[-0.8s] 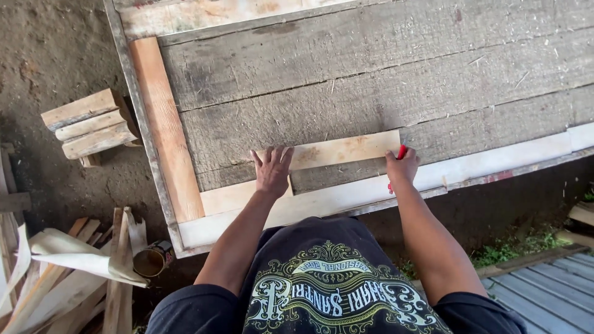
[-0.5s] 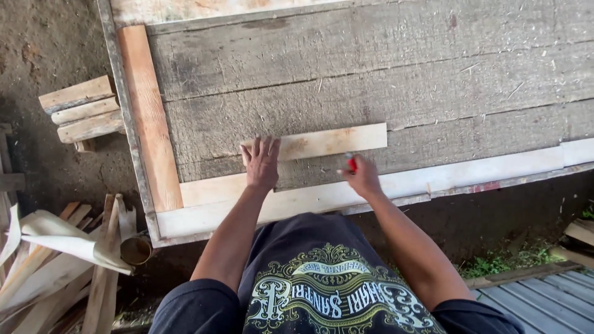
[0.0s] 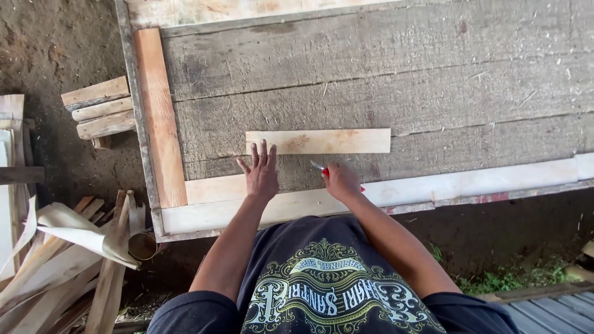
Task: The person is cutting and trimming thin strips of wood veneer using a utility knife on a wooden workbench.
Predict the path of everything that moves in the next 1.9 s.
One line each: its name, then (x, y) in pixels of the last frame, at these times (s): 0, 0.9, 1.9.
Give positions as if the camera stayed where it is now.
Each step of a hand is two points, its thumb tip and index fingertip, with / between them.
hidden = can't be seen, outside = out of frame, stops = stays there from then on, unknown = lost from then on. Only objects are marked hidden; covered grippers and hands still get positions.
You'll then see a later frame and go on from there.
short pale wood veneer strip: (318, 142) (319, 140) (331, 151)
red utility knife: (330, 174) (335, 92) (379, 151)
left hand: (276, 174)/(274, 147) (287, 147)/(284, 121) (307, 167)/(306, 139)
right hand: (322, 173)/(330, 175) (324, 95)/(332, 97) (373, 142)/(373, 149)

